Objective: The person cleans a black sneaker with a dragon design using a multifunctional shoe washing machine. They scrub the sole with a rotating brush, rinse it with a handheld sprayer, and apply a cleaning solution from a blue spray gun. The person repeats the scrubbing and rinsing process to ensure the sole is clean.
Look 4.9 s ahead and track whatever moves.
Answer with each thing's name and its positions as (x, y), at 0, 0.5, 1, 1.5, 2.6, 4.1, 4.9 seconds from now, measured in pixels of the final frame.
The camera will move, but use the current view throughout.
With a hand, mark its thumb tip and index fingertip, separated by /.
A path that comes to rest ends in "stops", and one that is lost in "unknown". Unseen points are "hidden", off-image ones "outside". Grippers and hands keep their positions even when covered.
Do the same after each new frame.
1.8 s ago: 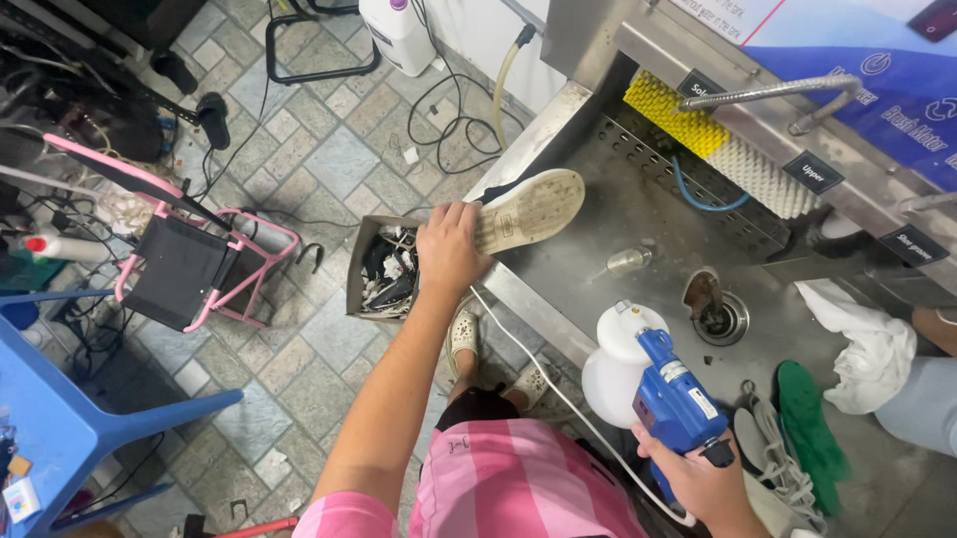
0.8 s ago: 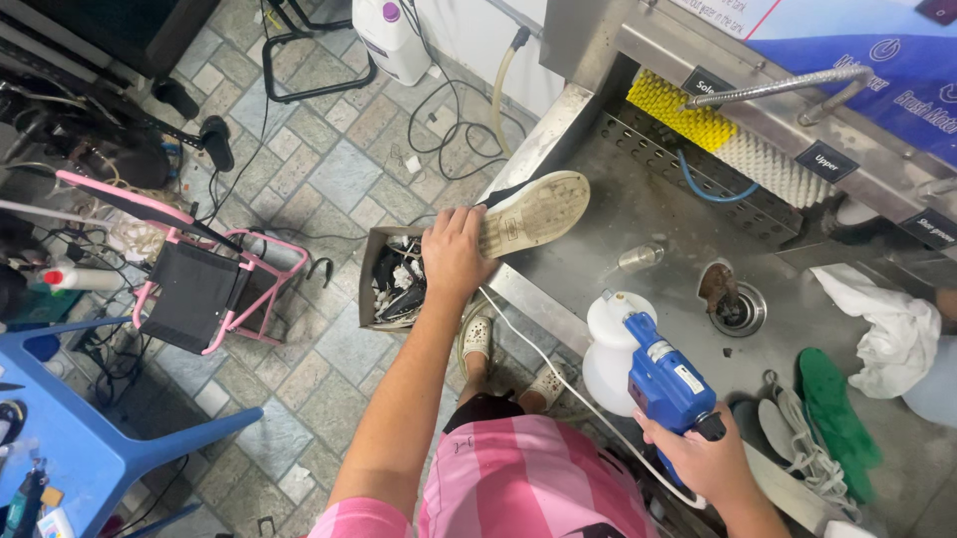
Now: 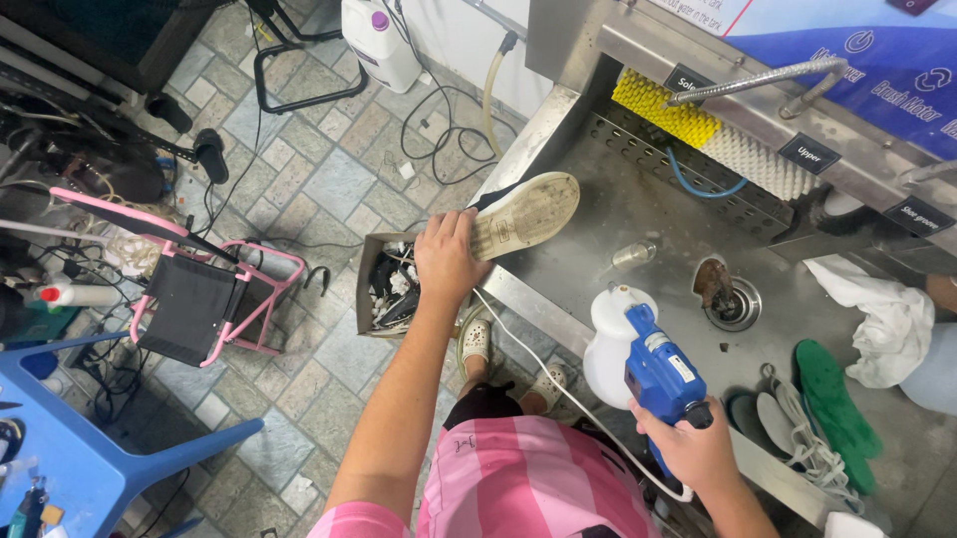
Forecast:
blue spray gun with white bottle: (650, 368) (626, 368) (652, 363) (625, 371) (646, 363) (660, 364) (657, 344)
left hand: (484, 258)/(473, 212) (485, 256)/(473, 211) (483, 257)/(473, 212) (484, 256)/(473, 211) (482, 255)/(472, 210) (484, 255)/(471, 210) (487, 264)/(449, 210)
right hand: (635, 410)/(640, 407) (614, 408)/(617, 402) (635, 403)/(640, 399) (614, 411)/(618, 406) (627, 406)/(634, 404) (641, 407)/(648, 403) (640, 385)/(645, 379)

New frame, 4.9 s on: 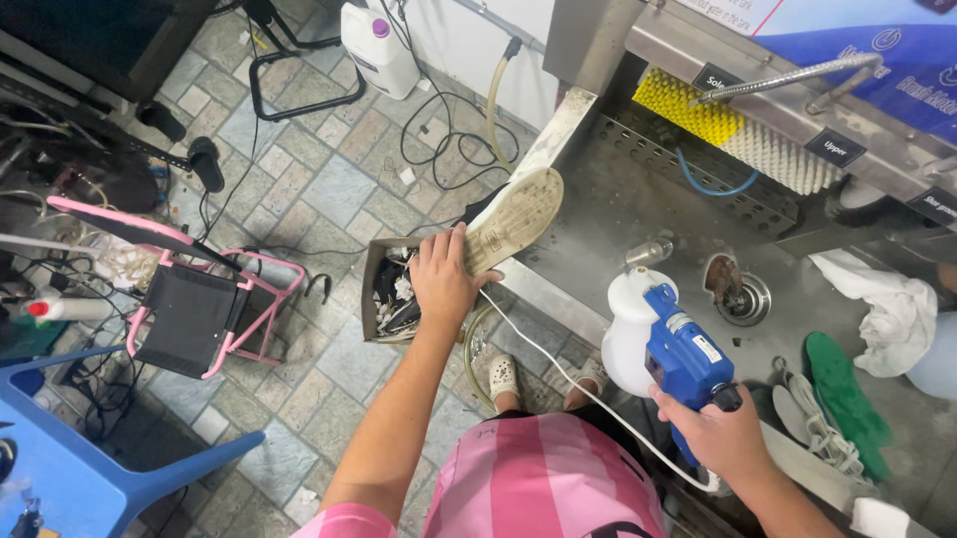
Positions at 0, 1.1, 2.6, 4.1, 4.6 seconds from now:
blue spray gun with white bottle: (673, 353) (638, 346) (631, 341) (640, 346) (619, 355)
right hand: (657, 395)/(661, 388) (627, 391)/(633, 392) (620, 388)/(627, 390) (626, 392)/(631, 391) (609, 399)/(616, 398)

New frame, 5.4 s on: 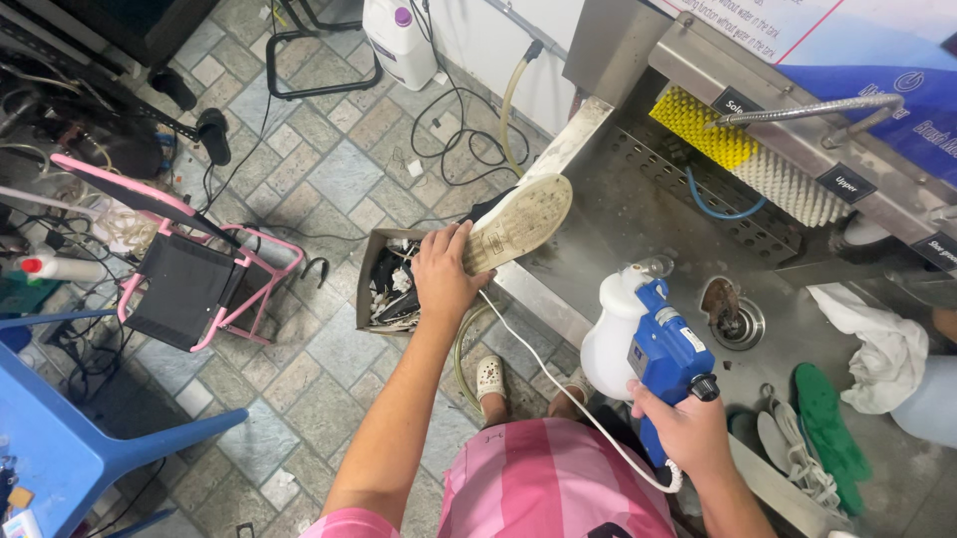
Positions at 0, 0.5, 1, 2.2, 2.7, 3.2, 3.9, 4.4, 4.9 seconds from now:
blue spray gun with white bottle: (656, 345) (659, 345) (636, 365) (620, 351) (604, 357) (601, 357) (605, 356) stops
right hand: (637, 387)/(639, 383) (640, 388)/(642, 379) (622, 406)/(629, 410) (606, 395)/(612, 386) (595, 401)/(604, 393) (595, 401)/(604, 387) (598, 400)/(604, 393) (599, 394)/(605, 384) (601, 398)/(607, 392)

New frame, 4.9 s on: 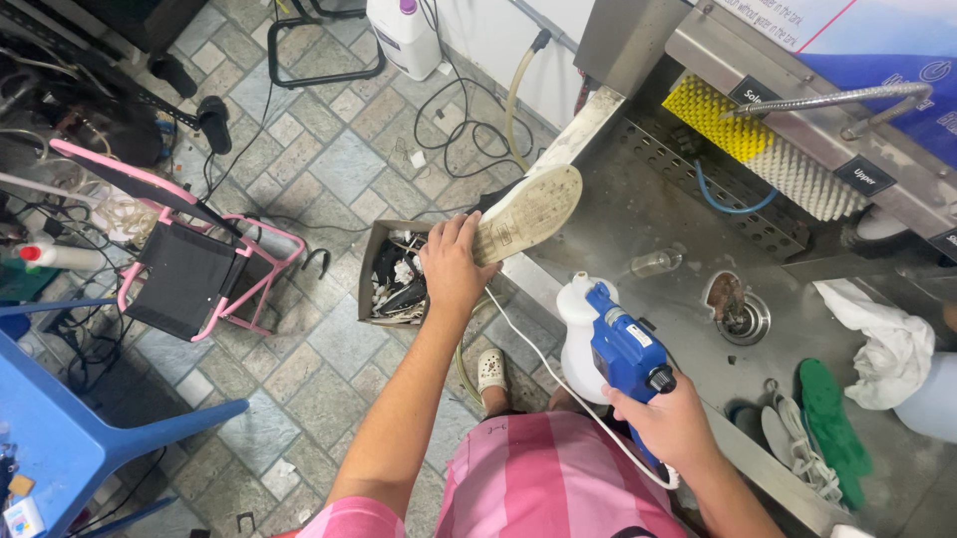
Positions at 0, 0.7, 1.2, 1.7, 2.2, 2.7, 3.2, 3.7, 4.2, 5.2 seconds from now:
blue spray gun with white bottle: (618, 348) (618, 350) (630, 350) (626, 346) (637, 338) (639, 323) (620, 343) (609, 353) (604, 350) (603, 357)
left hand: (496, 271)/(475, 213) (495, 270)/(474, 213) (495, 271)/(474, 213) (494, 270)/(473, 215) (494, 270)/(472, 214) (494, 275)/(473, 218) (481, 280)/(471, 221) (474, 282)/(463, 227) stops
right hand: (609, 392)/(615, 387) (607, 391)/(613, 380) (617, 391)/(621, 387) (618, 388)/(625, 381) (624, 381)/(632, 377) (624, 368)/(632, 365) (615, 388)/(619, 380) (607, 398)/(613, 386) (600, 396)/(606, 388) (597, 401)/(607, 394)

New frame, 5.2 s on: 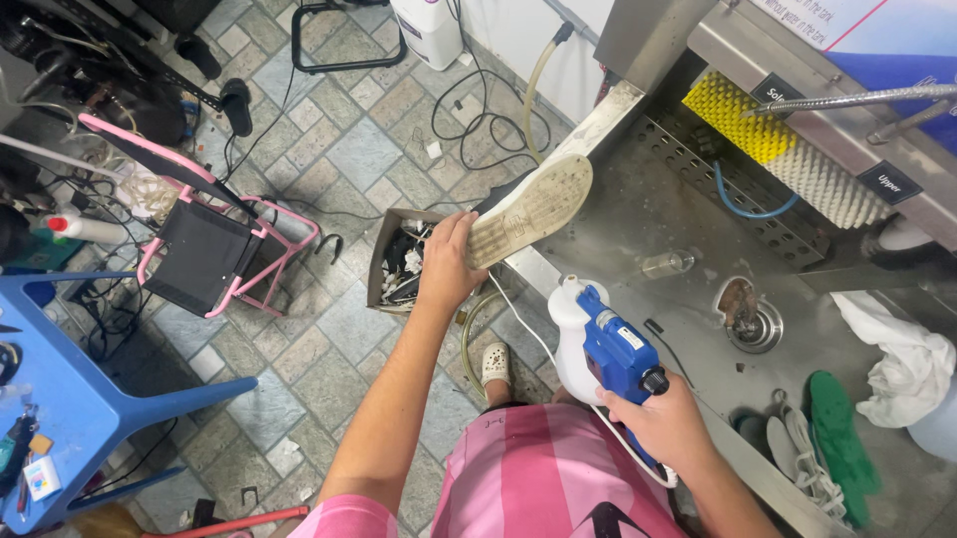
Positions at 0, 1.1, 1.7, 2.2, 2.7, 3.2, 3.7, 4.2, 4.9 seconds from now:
black sneaker with cream sole: (523, 215) (524, 214) (525, 215) (524, 213) (516, 215) (499, 208) (454, 198) (490, 208) (497, 218)
blue spray gun with white bottle: (610, 350) (607, 349) (602, 345) (628, 360) (637, 371) (653, 383) (656, 358) (640, 329) (628, 330)
left hand: (482, 271)/(474, 214) (483, 270)/(475, 213) (483, 272)/(476, 214) (510, 224)/(476, 213) (491, 230)/(501, 175) (490, 200)/(539, 205) (446, 233)/(444, 161) (495, 237)/(468, 175) (500, 249)/(478, 190)
right hand: (602, 393)/(612, 387) (601, 394)/(610, 379) (594, 394)/(601, 383) (615, 405)/(620, 402) (626, 416)/(630, 409) (636, 431)/(640, 426) (633, 403)/(652, 368) (622, 378)/(625, 359) (618, 377)/(622, 370)

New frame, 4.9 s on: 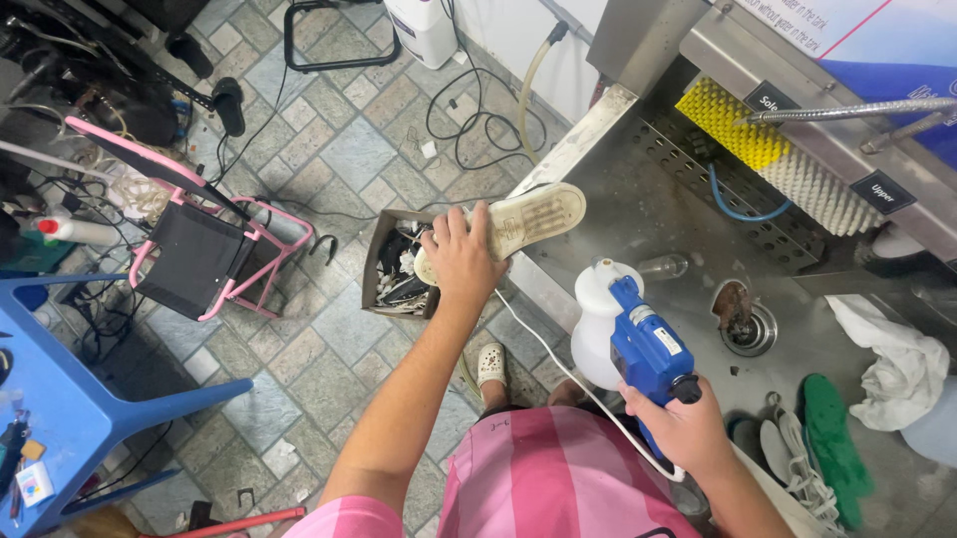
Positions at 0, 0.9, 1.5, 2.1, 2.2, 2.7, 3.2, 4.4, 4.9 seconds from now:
blue spray gun with white bottle: (636, 342) (631, 341) (621, 345) (612, 346) (614, 343) (611, 348) (611, 350) (616, 345) (617, 340)
right hand: (627, 390)/(630, 383) (621, 390)/(626, 385) (614, 391)/(622, 372) (610, 393)/(614, 374) (608, 391)/(614, 370) (606, 395)/(613, 378) (608, 398)/(614, 386) (613, 392)/(619, 370) (614, 388)/(619, 365)

